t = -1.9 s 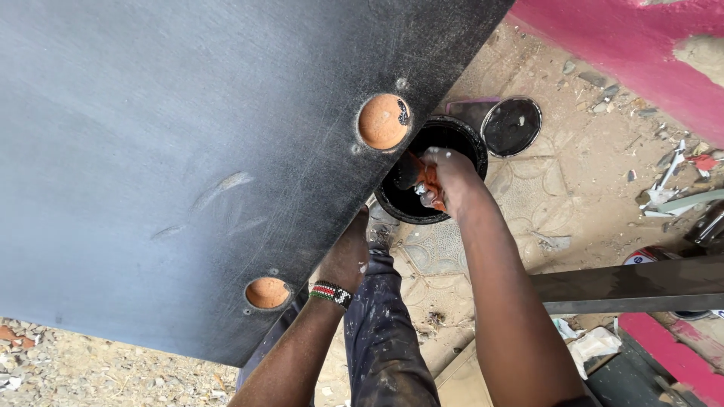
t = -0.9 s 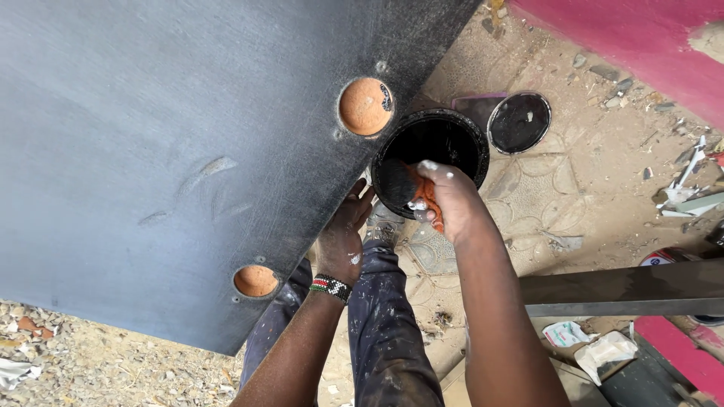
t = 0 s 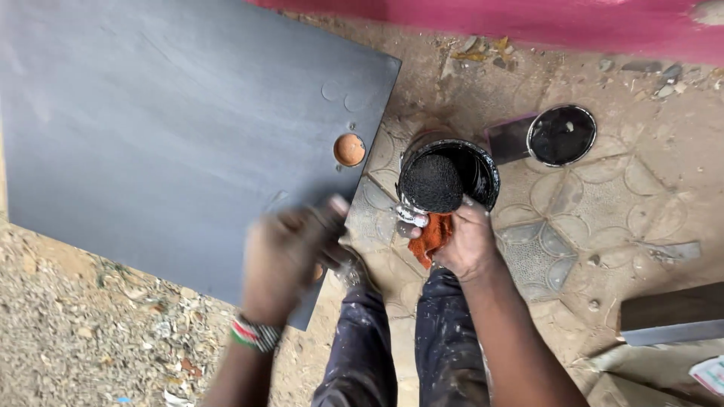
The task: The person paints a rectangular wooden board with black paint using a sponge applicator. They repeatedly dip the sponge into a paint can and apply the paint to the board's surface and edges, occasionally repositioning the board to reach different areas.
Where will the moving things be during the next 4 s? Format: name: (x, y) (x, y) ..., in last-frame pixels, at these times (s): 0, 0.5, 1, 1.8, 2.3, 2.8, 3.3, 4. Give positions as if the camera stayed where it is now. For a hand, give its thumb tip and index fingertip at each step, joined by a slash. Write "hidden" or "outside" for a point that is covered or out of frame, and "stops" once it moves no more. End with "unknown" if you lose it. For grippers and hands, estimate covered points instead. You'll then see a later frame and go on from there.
orange and black sponge applicator: (432, 203) (404, 221) (438, 217) (364, 231) (339, 271) (455, 49) (336, 284) (377, 184)
left hand: (344, 199)/(338, 235) (343, 209)/(351, 247) (396, 235)/(405, 228) (294, 125)/(265, 186) (289, 127)/(248, 175) (301, 140)/(252, 183) (304, 164)/(273, 180) (273, 169)/(270, 189)
right hand: (444, 196)/(426, 188) (409, 219)/(409, 204) (447, 219)/(450, 205) (371, 230)/(375, 222) (346, 280)/(346, 278) (463, 33)/(462, 29) (338, 279)/(345, 278) (395, 196)/(388, 178)

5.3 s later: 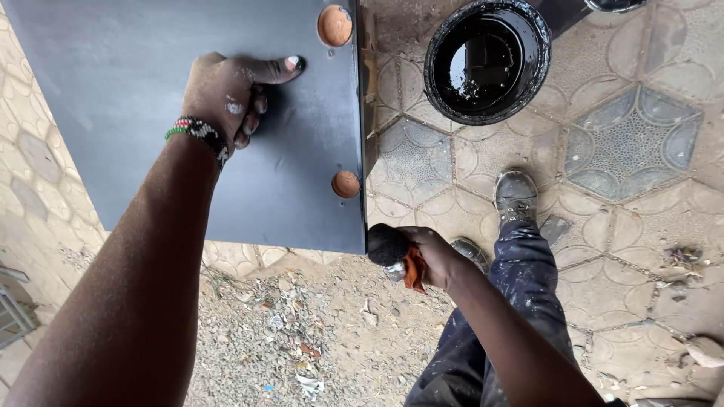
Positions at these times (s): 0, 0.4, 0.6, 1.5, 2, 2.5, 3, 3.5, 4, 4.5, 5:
orange and black sponge applicator: (396, 252) (404, 74) outside (388, 161) (387, 263) (394, 167) outside (386, 205) (416, 54) (403, 99) (427, 269)
left hand: (300, 65)/(249, 92) (295, 73)/(276, 105) (300, 70)/(271, 105) (308, 64)/(261, 97) (304, 71)/(256, 101) (289, 76)/(275, 104) (302, 67)/(271, 109) (285, 82)/(276, 100) (282, 79)/(276, 98) (302, 72)/(249, 101) (302, 68)/(258, 107)
right hand: (397, 237)/(389, 242) (417, 72)/(406, 69) outside (384, 140)/(363, 152) (387, 252)/(378, 259) (381, 144)/(374, 152) outside (388, 195)/(390, 193) (424, 36)/(409, 31) (392, 57)/(385, 86) (417, 254)/(404, 259)

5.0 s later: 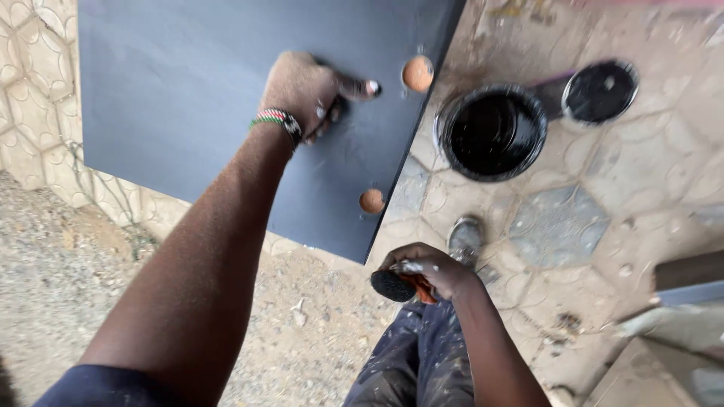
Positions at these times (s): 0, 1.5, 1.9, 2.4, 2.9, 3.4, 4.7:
black painted wooden board: (249, 96) (247, 85) (252, 95) (315, 81) (314, 106) stops
orange and black sponge applicator: (402, 286) outside outside (434, 155) (506, 155) (495, 127) (498, 142)
left hand: (380, 91)/(334, 110) (217, 176)/(212, 192) (197, 180)/(214, 199) (189, 53)/(186, 69) (432, 158)/(442, 161) (477, 193)/(471, 190) (445, 166)/(444, 159)
right hand: (397, 271)/(383, 272) outside outside (424, 149)/(419, 133) (493, 160)/(512, 142) (495, 124)/(499, 113) (504, 125)/(506, 128)

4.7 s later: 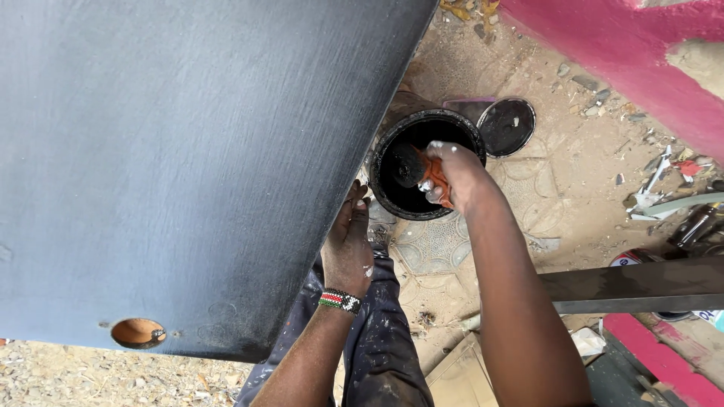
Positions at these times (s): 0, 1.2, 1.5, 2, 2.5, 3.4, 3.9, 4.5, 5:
orange and black sponge applicator: (416, 171) (395, 172) (424, 187) (392, 184) (418, 205) (403, 200) (395, 253) (411, 263) (302, 324)
left hand: (358, 199)/(357, 184) (363, 198)/(360, 180) (358, 206)/(353, 188) (353, 201)/(353, 184) (328, 198)/(347, 238) (340, 187)/(356, 190) (337, 189)/(349, 183) (391, 298)/(388, 310) (283, 70)/(172, 147)
right hand: (427, 153)/(428, 156) (403, 165)/(399, 168) (436, 185)/(424, 175) (396, 170)/(393, 157) (448, 191)/(425, 182) (407, 212)/(416, 197) (406, 249)/(405, 237) (434, 253)/(418, 231) (317, 327)/(315, 315)

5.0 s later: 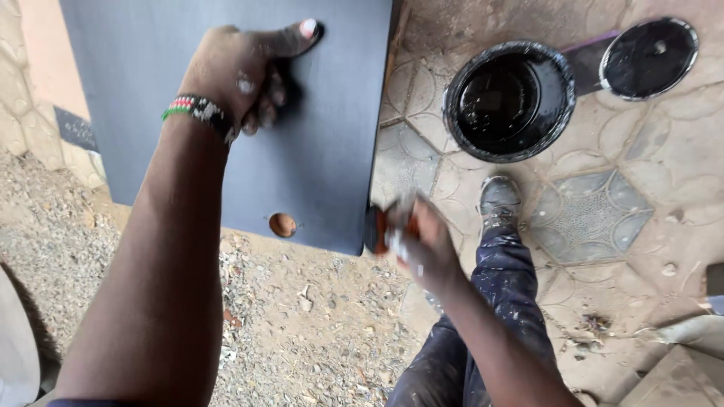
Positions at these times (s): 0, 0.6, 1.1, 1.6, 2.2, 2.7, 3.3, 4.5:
orange and black sponge applicator: (382, 230) (397, 96) outside (398, 166) (358, 211) outside (375, 92) (396, 147)
left hand: (319, 22)/(272, 80) (312, 36)/(277, 83) (321, 41)/(275, 94) (298, 54)/(282, 98) (309, 11)/(262, 64) (305, 7)/(252, 66) (303, 31)/(256, 82) (289, 45)/(289, 66)
right hand: (391, 226)/(396, 228) (415, 100)/(401, 96) outside (404, 169)/(401, 159) (357, 230)/(364, 223) outside (379, 76)/(389, 97) (405, 142)/(403, 138)

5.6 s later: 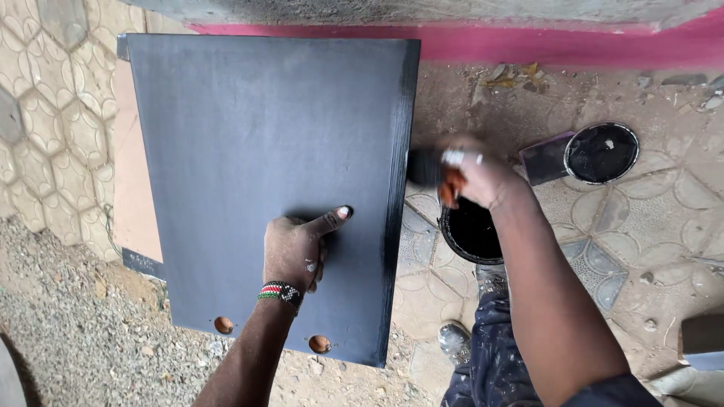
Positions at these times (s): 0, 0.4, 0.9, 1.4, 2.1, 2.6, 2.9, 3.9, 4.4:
orange and black sponge applicator: (434, 173) (424, 124) (408, 261) (430, 254) (453, 202) (424, 237) (392, 333) (397, 331) (426, 327)
left hand: (350, 210)/(312, 254) (349, 207)/(314, 257) (352, 202)/(326, 253) (350, 207)/(323, 250) (373, 226)/(351, 256) (371, 220)/(358, 254) (367, 223)/(355, 250) (379, 223)/(346, 259) (379, 227)/(341, 258)
right hand: (433, 156)/(437, 163) (419, 97)/(412, 86) (409, 242)/(394, 239) (438, 244)/(426, 241) (474, 188)/(462, 177) (418, 221)/(408, 215) (391, 323)/(375, 314) (411, 328)/(407, 326) (434, 314)/(428, 320)

